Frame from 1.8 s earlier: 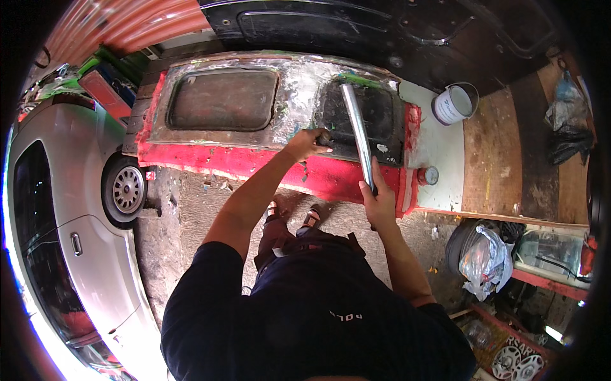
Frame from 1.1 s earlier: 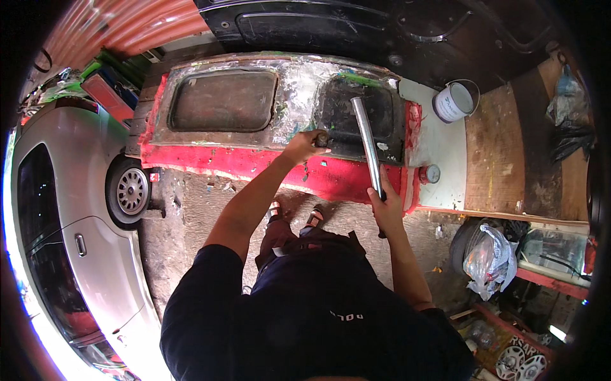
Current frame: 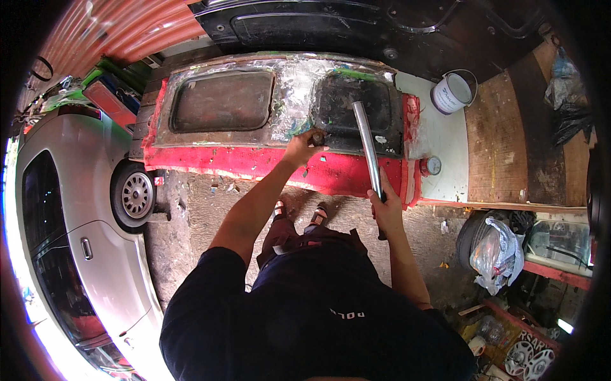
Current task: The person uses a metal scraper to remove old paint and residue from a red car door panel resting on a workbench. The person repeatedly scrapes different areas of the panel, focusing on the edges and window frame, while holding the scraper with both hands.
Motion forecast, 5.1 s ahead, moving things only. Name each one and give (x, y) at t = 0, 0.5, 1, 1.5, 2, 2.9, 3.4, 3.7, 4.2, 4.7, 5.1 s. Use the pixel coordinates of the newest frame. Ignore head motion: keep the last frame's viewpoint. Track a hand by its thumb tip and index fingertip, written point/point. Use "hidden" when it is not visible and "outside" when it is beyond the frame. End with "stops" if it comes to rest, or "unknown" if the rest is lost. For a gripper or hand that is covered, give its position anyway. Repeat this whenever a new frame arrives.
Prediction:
shiny metal pipe: (370, 162) (366, 171) (369, 174) (370, 176) (343, 191) (335, 178) (336, 169) (333, 170) (318, 173) (314, 177) (316, 172)
dark-handled chisel scraper: (317, 139) (315, 160) (313, 172) (314, 169) (314, 162) (276, 174) (279, 168) (273, 167) (273, 160) (269, 160) (272, 170)
left hand: (327, 149)/(323, 135) (324, 168)/(325, 149) (313, 178)/(319, 163) (314, 174)/(322, 159) (317, 171)/(320, 158) (277, 176)/(281, 162) (276, 177)/(286, 162) (270, 175)/(280, 159) (276, 164)/(275, 150) (273, 162)/(272, 149) (268, 176)/(277, 161)
right hand: (370, 193)/(380, 172) (366, 200)/(377, 176) (369, 204)/(378, 182) (369, 206)/(379, 183) (364, 216)/(360, 196) (346, 202)/(347, 180) (341, 195)/(347, 173) (337, 198)/(344, 176) (323, 202)/(327, 177) (319, 202)/(323, 178) (318, 197)/(325, 174)

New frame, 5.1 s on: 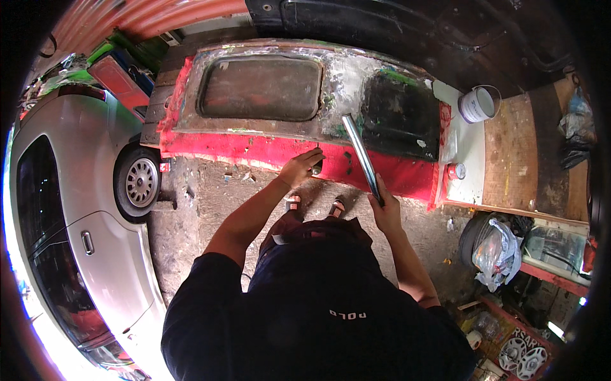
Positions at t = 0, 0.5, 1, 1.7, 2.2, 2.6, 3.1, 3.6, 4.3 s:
shiny metal pipe: (368, 171) (373, 177) (387, 185) (391, 189) (373, 208) (349, 213) (368, 210) (373, 205) (363, 203)
dark-handled chisel scraper: (316, 164) (328, 158) (343, 162) (341, 159) (343, 153) (338, 150) (339, 158) (337, 156) (330, 154)
left hand: (311, 170)/(324, 156) (324, 163)/(335, 148) (340, 162)/(346, 153) (334, 162)/(346, 153) (339, 157)/(350, 150) (337, 153)/(342, 148) (341, 163)/(350, 156) (339, 163)/(349, 156) (332, 158)/(338, 152)
right hand: (369, 196)/(378, 174) (374, 202)/(382, 181) (388, 210)/(397, 189) (388, 208)/(395, 189) (366, 223)/(378, 206) (340, 224)/(352, 208) (360, 219)/(372, 205) (364, 215)/(377, 201) (354, 213)/(362, 201)

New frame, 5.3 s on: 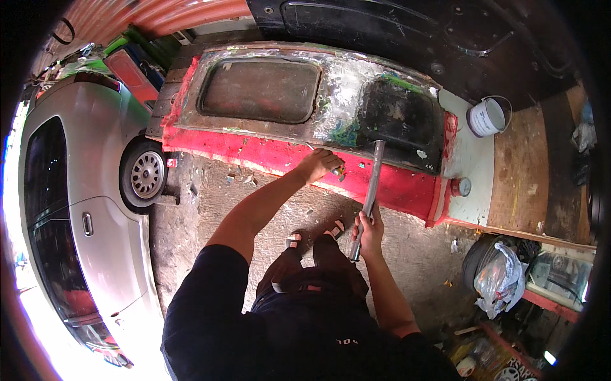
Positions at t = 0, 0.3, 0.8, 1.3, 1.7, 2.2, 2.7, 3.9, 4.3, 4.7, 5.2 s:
shiny metal pipe: (369, 200) (368, 204) (363, 196) (365, 199) (354, 200) (366, 198) (361, 189) (358, 169) stops
dark-handled chisel scraper: (331, 166) (336, 159) (332, 162) (334, 163) (330, 156) (314, 163) (262, 142) (273, 125) stops
left hand: (331, 169)/(340, 163) (334, 162)/(342, 154) (332, 166)/(342, 159) (333, 166)/(342, 159) (327, 158)/(335, 149) (312, 169)/(322, 157) (273, 146)/(266, 136) (279, 131)/(277, 119) stops
right hand: (361, 213)/(372, 197) (358, 214)/(370, 199) (354, 211)/(366, 195) (356, 212)/(369, 196) (343, 214)/(355, 197) (356, 210)/(370, 194) (353, 200)/(368, 183) (348, 180)/(363, 164) stops

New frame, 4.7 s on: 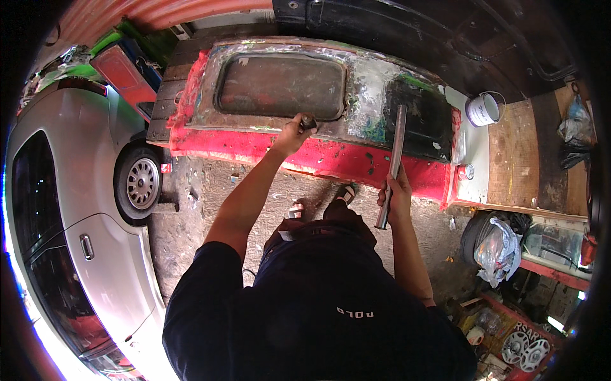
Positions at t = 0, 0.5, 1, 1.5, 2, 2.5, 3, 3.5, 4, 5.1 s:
shiny metal pipe: (394, 167) (394, 166) (358, 139) (347, 142) (361, 139) (343, 153) (346, 148) (360, 138) (350, 142) (366, 126)
dark-handled chisel scraper: (306, 123) (306, 122) (314, 124) (315, 122) (313, 116) (314, 124) (316, 123) (316, 117) (317, 118) (321, 119)
left hand: (313, 130)/(309, 116) (314, 129)/(309, 115) (319, 133)/(316, 119) (322, 132)/(315, 118) (320, 126)/(316, 112) (324, 129)/(318, 114) (320, 132)/(317, 118) (322, 127)/(318, 117) (324, 128)/(319, 116) (326, 129)/(322, 117)
right hand: (389, 175)/(397, 159) (388, 175)/(397, 160) (358, 170)/(371, 142) (352, 165)/(357, 137) (361, 162)/(369, 136) (347, 176)/(351, 149) (352, 169)/(355, 142) (359, 160)/(370, 134) (354, 157)/(360, 130) (363, 149)/(373, 127)

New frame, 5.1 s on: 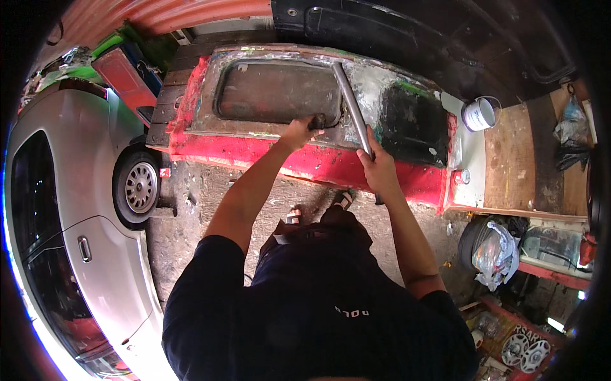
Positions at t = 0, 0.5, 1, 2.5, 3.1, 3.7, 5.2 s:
shiny metal pipe: (361, 129) (363, 141) (364, 146) (360, 149) (359, 155) (357, 155) (362, 158)
dark-handled chisel scraper: (317, 122) (305, 117) (306, 120) (302, 130) (289, 143) (287, 144) (284, 146)
left hand: (323, 132)/(319, 120) (311, 126)/(307, 115) (311, 129)/(306, 117) (308, 137)/(302, 124) (297, 149)/(290, 136) (294, 150)/(287, 137) (286, 155)/(282, 139)
right hand: (359, 151)/(368, 129) (360, 161)/(368, 139) (361, 164)/(370, 141) (358, 167)/(367, 143) (357, 174)/(367, 149) stops

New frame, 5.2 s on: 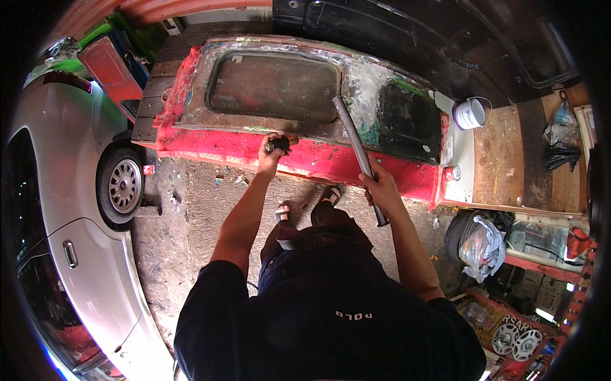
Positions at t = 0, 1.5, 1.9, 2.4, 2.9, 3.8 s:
shiny metal pipe: (363, 159) (329, 132) (336, 135) (343, 140) (345, 142) (325, 138)
dark-handled chisel scraper: (280, 144) (284, 130) (282, 136) (283, 139) (280, 141) (292, 139)
left hand: (281, 153)/(278, 137) (289, 136)/(285, 122) (286, 142)/(282, 127) (286, 146)/(282, 130) (285, 148)/(279, 133) (296, 145)/(292, 131)
right hand: (360, 177)/(368, 152) (339, 152)/(328, 118) (346, 156)/(340, 124) (352, 161)/(347, 128) (352, 163)/(348, 131) (342, 159)/(324, 129)

